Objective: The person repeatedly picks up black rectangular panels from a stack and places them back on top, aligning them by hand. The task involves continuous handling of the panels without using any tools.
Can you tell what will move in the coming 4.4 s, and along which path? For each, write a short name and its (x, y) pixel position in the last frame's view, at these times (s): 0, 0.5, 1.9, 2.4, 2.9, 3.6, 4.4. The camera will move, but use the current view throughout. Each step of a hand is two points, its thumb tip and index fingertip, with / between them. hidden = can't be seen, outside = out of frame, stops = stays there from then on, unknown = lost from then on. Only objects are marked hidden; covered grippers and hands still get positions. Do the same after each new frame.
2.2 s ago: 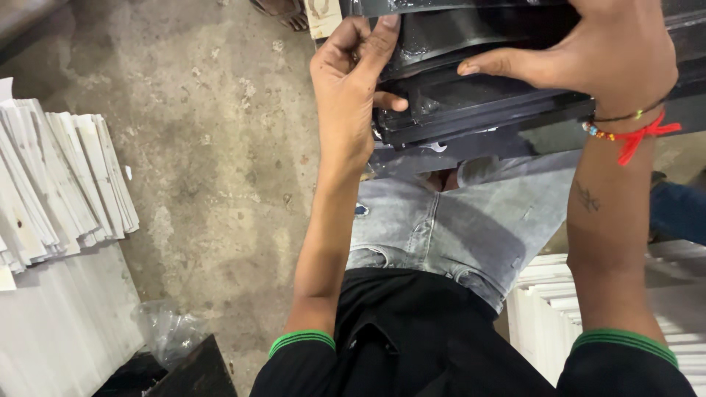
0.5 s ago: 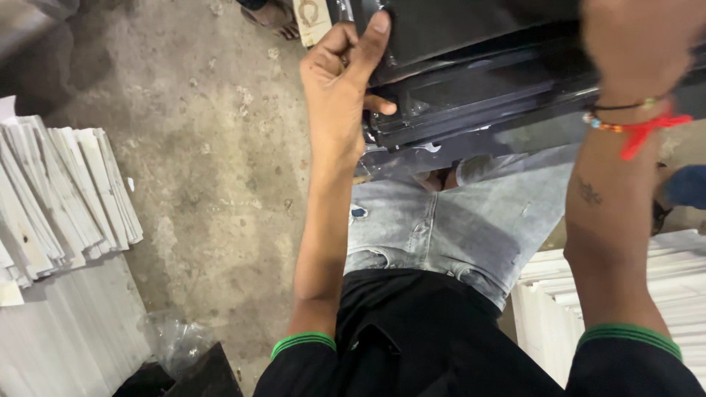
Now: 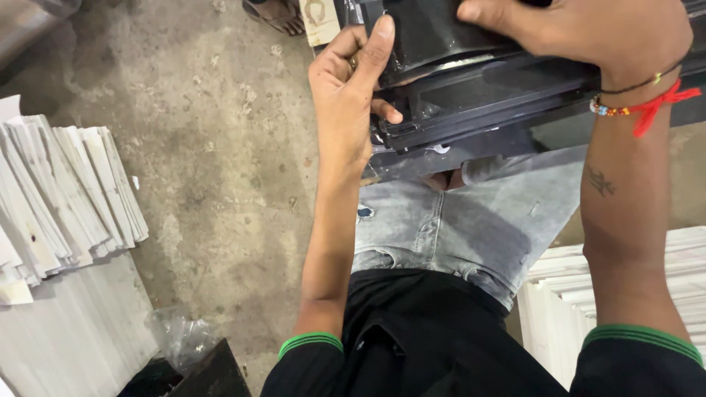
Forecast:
glossy black printed panel: (452, 31) (472, 26) hidden (442, 7) outside outside hidden
glossy black printed panel: hidden hidden (442, 33) (441, 38) (461, 23) (425, 24) outside
left hand: (379, 30)/(379, 65) (374, 25)/(377, 59) outside (379, 6)/(383, 33) (371, 16)/(381, 25) (353, 37)/(370, 31) (391, 92)/(369, 64)

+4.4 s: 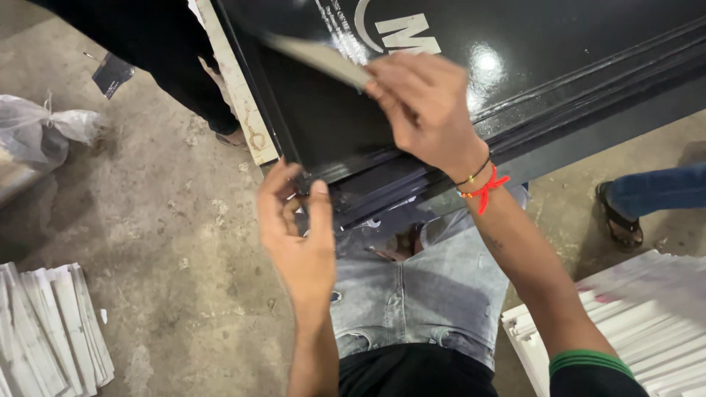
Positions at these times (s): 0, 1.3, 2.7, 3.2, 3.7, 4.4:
glossy black printed panel: (496, 39) (390, 72) hidden hidden hidden hidden
glossy black printed panel: (331, 127) (330, 139) (440, 68) (464, 72) (415, 81) (399, 68)
glossy black printed panel: hidden hidden (342, 132) (342, 135) (350, 131) (360, 131)
left hand: (318, 189)/(300, 173) (290, 155)/(307, 152) (301, 163)/(313, 125) (313, 152)/(317, 128) (307, 149)/(310, 126) (306, 143)/(311, 135)
right hand: (364, 84)/(366, 72) (344, 151)/(351, 130) (382, 90)/(388, 90) (377, 96)/(364, 91) (337, 151)/(325, 110) (336, 174)/(319, 117)

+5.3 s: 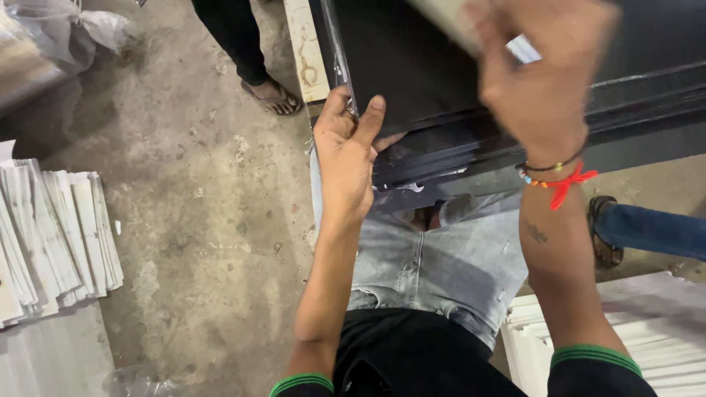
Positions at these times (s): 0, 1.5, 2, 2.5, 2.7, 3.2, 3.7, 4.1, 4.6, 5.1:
glossy black printed panel: (618, 28) outside outside hidden hidden hidden hidden hidden hidden hidden
glossy black printed panel: (419, 77) (438, 109) (436, 81) outside outside (564, 2) (532, 8) (532, 14) hidden hidden
glossy black printed panel: hidden hidden hidden (398, 116) (408, 87) (419, 113) (424, 106) (437, 98) (563, 35) (592, 23)
glossy black printed panel: hidden hidden hidden hidden hidden hidden hidden hidden (398, 99) (426, 86)
left hand: (379, 98)/(377, 84) (368, 105)/(370, 88) (373, 96)/(375, 93) (369, 104)/(377, 94) (373, 103)/(378, 91) (378, 109)/(380, 87) (380, 105)/(379, 86) (382, 101)/(376, 95) (366, 121)/(364, 106) (382, 90)/(383, 71)
right hand: (490, 25)/(490, 25) (417, 145)/(404, 81) (428, 126)/(425, 80) (433, 102)/(449, 93) (458, 52)/(484, 53) (444, 82)/(431, 65) (435, 131)/(437, 79) (437, 122)/(441, 73) (452, 80)/(467, 73) (502, 34)/(513, 43)

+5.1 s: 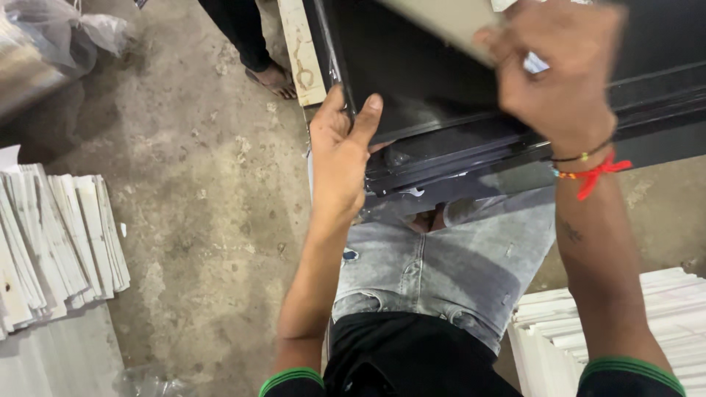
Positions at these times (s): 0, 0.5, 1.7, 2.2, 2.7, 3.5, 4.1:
glossy black printed panel: (596, 22) (524, 34) hidden hidden hidden hidden hidden
glossy black printed panel: (425, 88) (424, 107) (437, 60) (422, 69) (407, 65) (385, 59) hidden
glossy black printed panel: hidden hidden (398, 106) (397, 114) (445, 86) (435, 86) (448, 72)
left hand: (379, 92)/(381, 73) (373, 108)/(381, 89) (342, 109)/(363, 107) (350, 106)/(364, 113) (357, 103)/(368, 99) (373, 92)/(377, 105) (356, 102)/(365, 104)
right hand: (502, 34)/(514, 43) (445, 75)/(432, 62) (441, 84)/(441, 75) (440, 90)/(443, 87) unknown

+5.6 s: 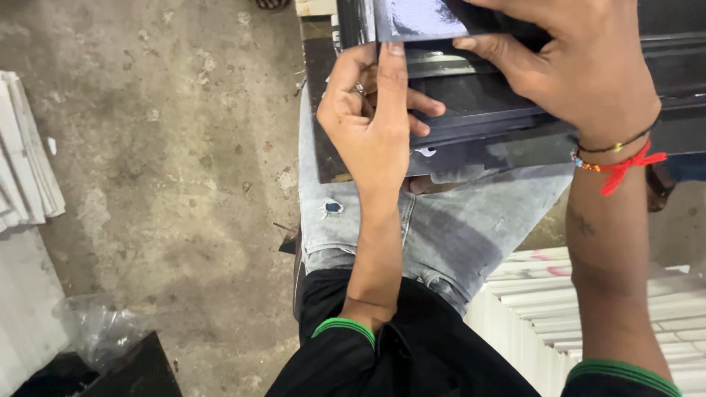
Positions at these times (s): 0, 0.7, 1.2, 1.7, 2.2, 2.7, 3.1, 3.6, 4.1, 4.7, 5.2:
glossy black printed panel: (463, 19) outside hidden hidden hidden hidden hidden hidden hidden hidden hidden
glossy black printed panel: (441, 57) (460, 22) (494, 17) (498, 14) (496, 5) (474, 0) hidden hidden hidden hidden hidden
glossy black printed panel: hidden hidden hidden hidden (446, 37) (469, 43) (471, 30) (475, 34) (487, 20) outside outside
glossy black printed panel: hidden hidden hidden hidden hidden hidden hidden hidden hidden (466, 22) (528, 10)
left hand: (393, 49)/(401, 55) (405, 56)/(407, 39) (403, 49)/(402, 45) (404, 53)/(395, 21) (401, 48)/(397, 33) (396, 64)/(390, 45) (393, 63)/(390, 47) (398, 57)/(396, 34) (401, 35)/(402, 33) (412, 42)/(411, 29) (413, 56)/(410, 54)

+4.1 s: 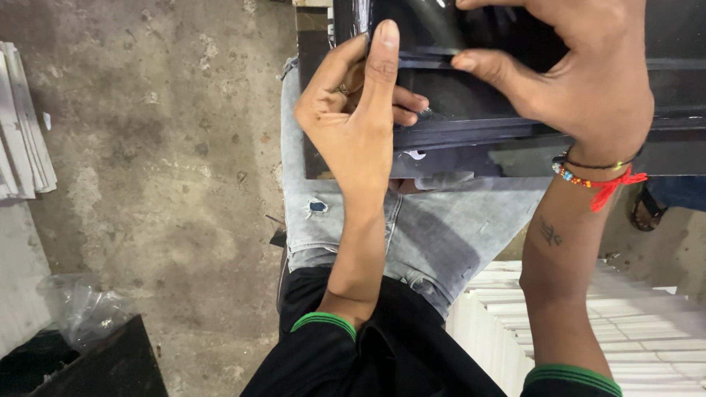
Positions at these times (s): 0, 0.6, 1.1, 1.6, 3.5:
glossy black printed panel: (474, 28) (564, 11) outside outside hidden
glossy black printed panel: hidden (453, 29) (514, 21) (467, 40) outside
left hand: (386, 38)/(390, 35) (398, 45)/(399, 31) (399, 60)/(397, 57) (397, 72)/(396, 56) (385, 56)/(365, 57)
right hand: (478, 73)/(493, 25) (546, 19)/outside (533, 12)/outside (498, 39)/outside (507, 45)/(528, 21)

